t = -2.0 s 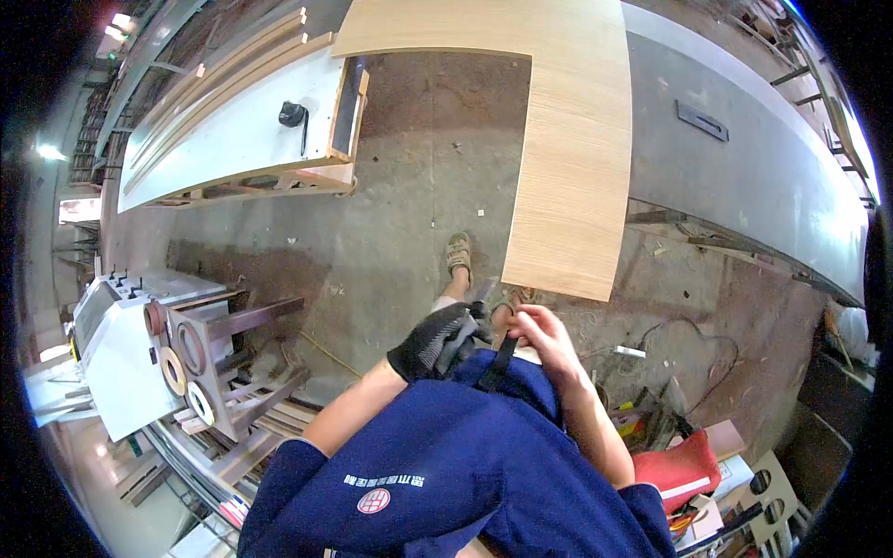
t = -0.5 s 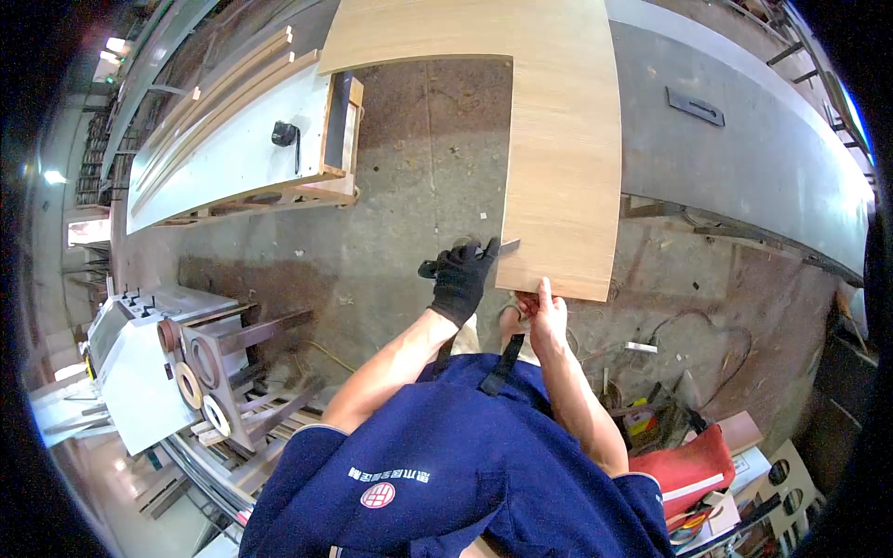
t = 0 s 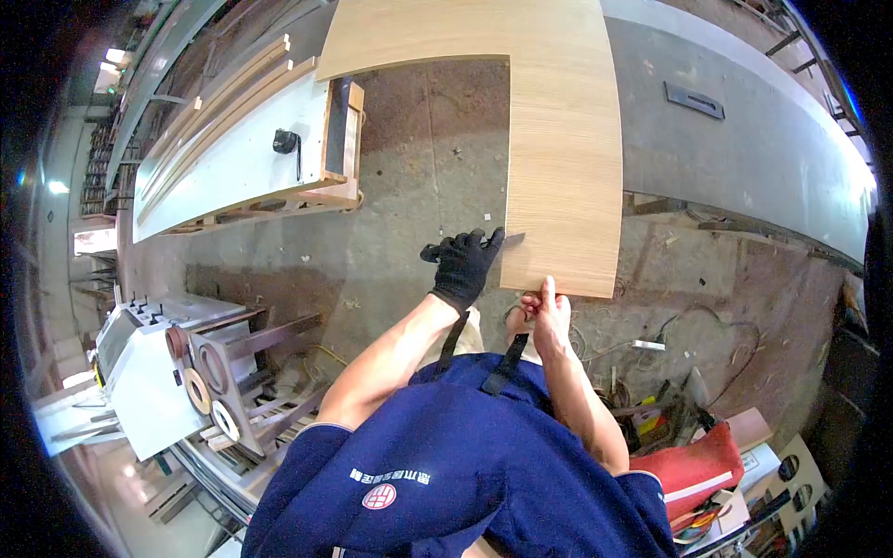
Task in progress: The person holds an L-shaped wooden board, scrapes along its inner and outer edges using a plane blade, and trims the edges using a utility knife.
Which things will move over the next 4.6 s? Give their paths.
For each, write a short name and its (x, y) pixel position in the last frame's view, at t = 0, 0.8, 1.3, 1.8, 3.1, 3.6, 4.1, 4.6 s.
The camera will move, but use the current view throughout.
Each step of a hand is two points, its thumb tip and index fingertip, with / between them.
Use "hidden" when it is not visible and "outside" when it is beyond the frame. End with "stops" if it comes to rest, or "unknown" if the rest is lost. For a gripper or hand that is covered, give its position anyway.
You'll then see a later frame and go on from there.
black utility knife: (473, 247) (474, 205) (478, 152) (478, 180) (484, 79) (487, 80) (483, 74) (489, 69)
left hand: (480, 255)/(496, 232) (477, 210)/(498, 192) (482, 155)/(503, 138) (482, 184)/(502, 165) (494, 76)/(505, 66) stops
right hand: (550, 279)/(537, 289) (550, 279)/(538, 290) (549, 278)/(537, 289) (551, 279)/(536, 288) (549, 283)/(536, 294) (553, 281)/(548, 297) (511, 80)/(521, 59) (514, 72)/(518, 53)

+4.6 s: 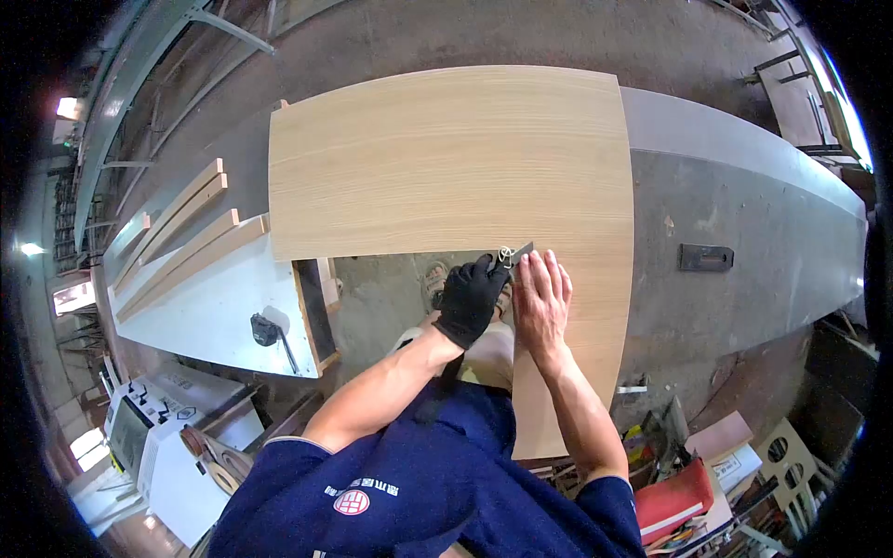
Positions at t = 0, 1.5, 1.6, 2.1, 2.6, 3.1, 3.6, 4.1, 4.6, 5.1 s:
black utility knife: (488, 273) (485, 289) (494, 288) (463, 276) (364, 280) (291, 285) (280, 286) (271, 314) (312, 362) (338, 338)
left hand: (496, 283)/(504, 263) (487, 292)/(491, 275) (497, 292)/(501, 272) (474, 278)/(472, 261) (372, 279)/(370, 269) (297, 282)/(291, 273) (284, 284)/(279, 273) (278, 305)/(266, 297) (319, 354)/(311, 343) (346, 336)/(341, 319)
right hand: (520, 287)/(526, 261) (511, 288)/(510, 261) (520, 289)/(522, 263) (493, 275)/(485, 245) (391, 276)/(368, 248) (308, 273)/(281, 256) (292, 273)/(270, 258) (288, 257)/(272, 239) (261, 277)/(261, 273) (370, 324)/(379, 309)

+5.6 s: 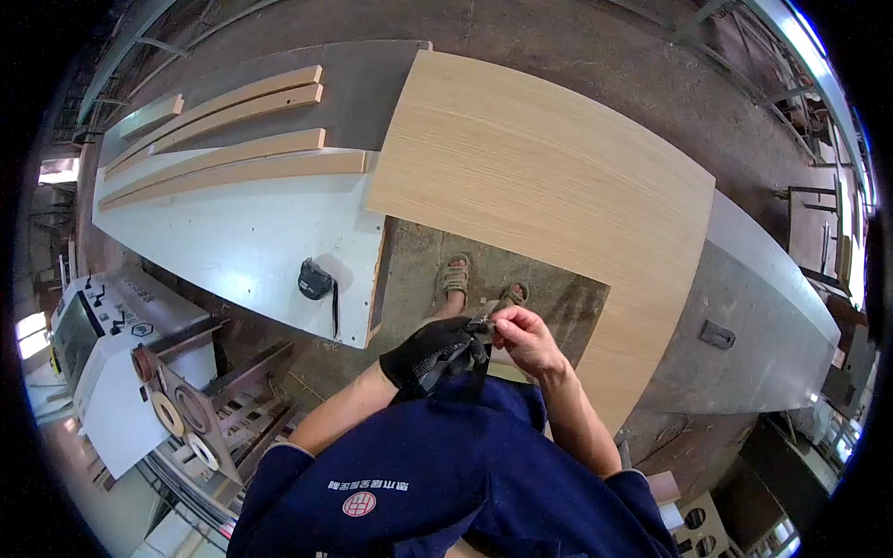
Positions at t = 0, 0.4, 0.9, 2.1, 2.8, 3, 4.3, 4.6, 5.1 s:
L-shaped wooden board: (617, 240) (617, 240) (617, 240) (691, 285) (681, 276) stops
black utility knife: (453, 349) (443, 341) (432, 271) (569, 248) (570, 256) (582, 256) (474, 183) (503, 201) (511, 204)
left hand: (464, 330)/(482, 328) (451, 314)/(471, 315) (428, 239)/(427, 235) (580, 213)/(573, 219) (582, 256)/(592, 236) (584, 257)/(605, 227) (492, 191)/(492, 163) (508, 208)/(513, 176) (510, 201)/(514, 172)
right hand: (503, 323)/(497, 319) (481, 316)/(478, 305) (632, 337)/(658, 326) (680, 368)/(700, 368) (698, 299)/(716, 289) stops

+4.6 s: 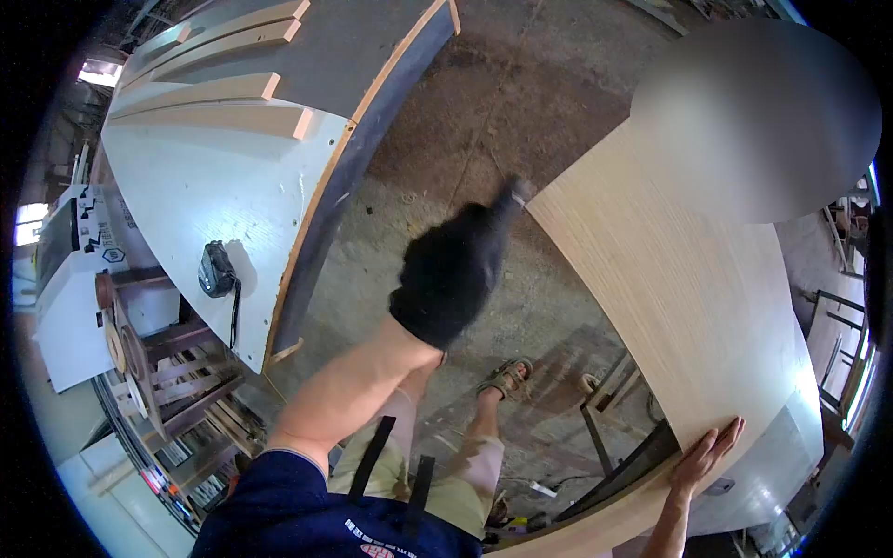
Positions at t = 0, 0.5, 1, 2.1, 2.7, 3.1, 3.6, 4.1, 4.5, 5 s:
black utility knife: (488, 230) (501, 239) (495, 206) (528, 272) (594, 364) (500, 252) (629, 357) (637, 419) (644, 414) (645, 427)
left hand: (494, 244)/(515, 191) (502, 234)/(519, 185) (523, 212)/(520, 206) (532, 282)/(548, 253) (583, 350)/(607, 325) (509, 243)/(509, 212) (626, 357)/(663, 330) (632, 400)/(669, 380) (634, 407)/(661, 391) (642, 427)/(673, 409)

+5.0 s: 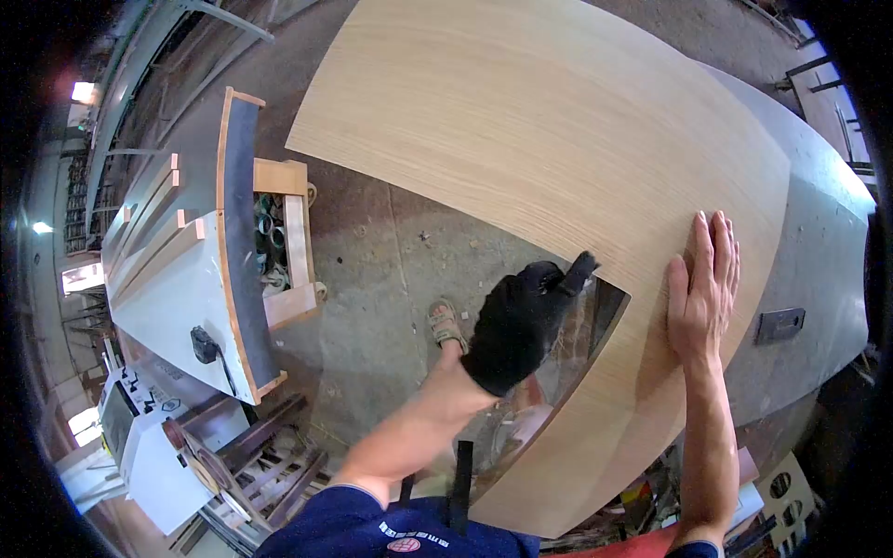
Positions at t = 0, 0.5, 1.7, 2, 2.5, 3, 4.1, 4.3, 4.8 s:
L-shaped wooden board: (645, 216) (614, 197) (612, 204) (611, 203) (603, 202) (606, 201) (618, 209) stops
black utility knife: (550, 296) (498, 270) (502, 267) (458, 241) (345, 212) (483, 257) (512, 260) (540, 282) (537, 289)
left hand: (551, 298)/(573, 256) (510, 274)/(519, 233) (534, 279)/(549, 233) (496, 252)/(500, 219) (368, 212)/(368, 195) (487, 254)/(494, 214) (528, 271)/(556, 232) (545, 289)/(579, 263) (544, 316)/(584, 292)
right hand: (684, 261)/(706, 216) (641, 237)/(672, 194) (639, 236)/(669, 191) (643, 234)/(671, 190) (641, 235)/(667, 189) (642, 237)/(667, 191) (645, 238)/(669, 191) (643, 244)/(668, 194) (641, 246)/(667, 195)

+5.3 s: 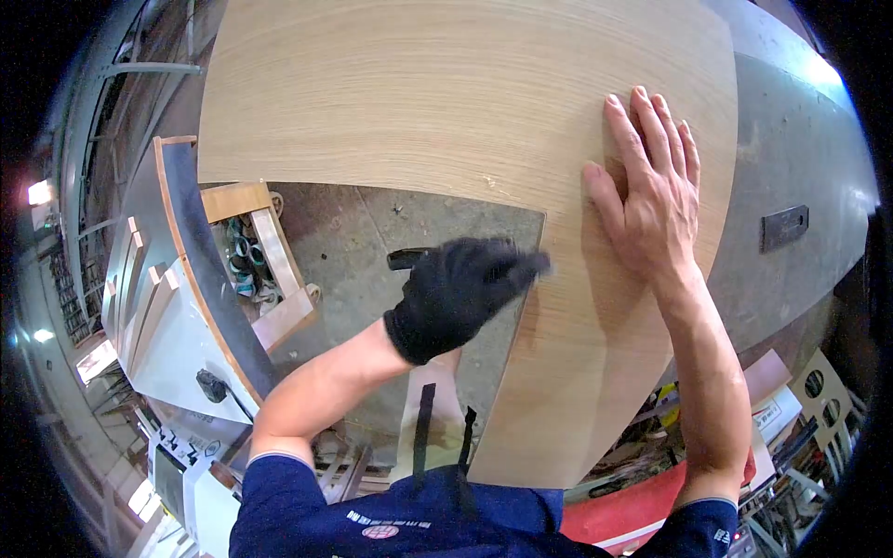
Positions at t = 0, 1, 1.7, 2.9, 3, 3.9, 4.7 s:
L-shaped wooden board: (564, 134) (567, 149) (561, 151) (563, 127) (569, 126) (689, 135) (688, 164)
black utility knife: (467, 262) (454, 348) (462, 349) (426, 308) (399, 269) (455, 209) (424, 422)
left hand: (505, 289)/(543, 263) (490, 379)/(519, 369) (500, 387)/(518, 367) (426, 253)/(434, 236) (370, 200)/(388, 201) (451, 109)/(451, 135) (464, 380)/(463, 388)
right hand: (602, 163)/(616, 101) (598, 165)/(615, 104) (594, 166)/(611, 105) (634, 217)/(649, 173) (642, 248)/(660, 204) (704, 315)/(731, 278) (648, 432)/(665, 420)

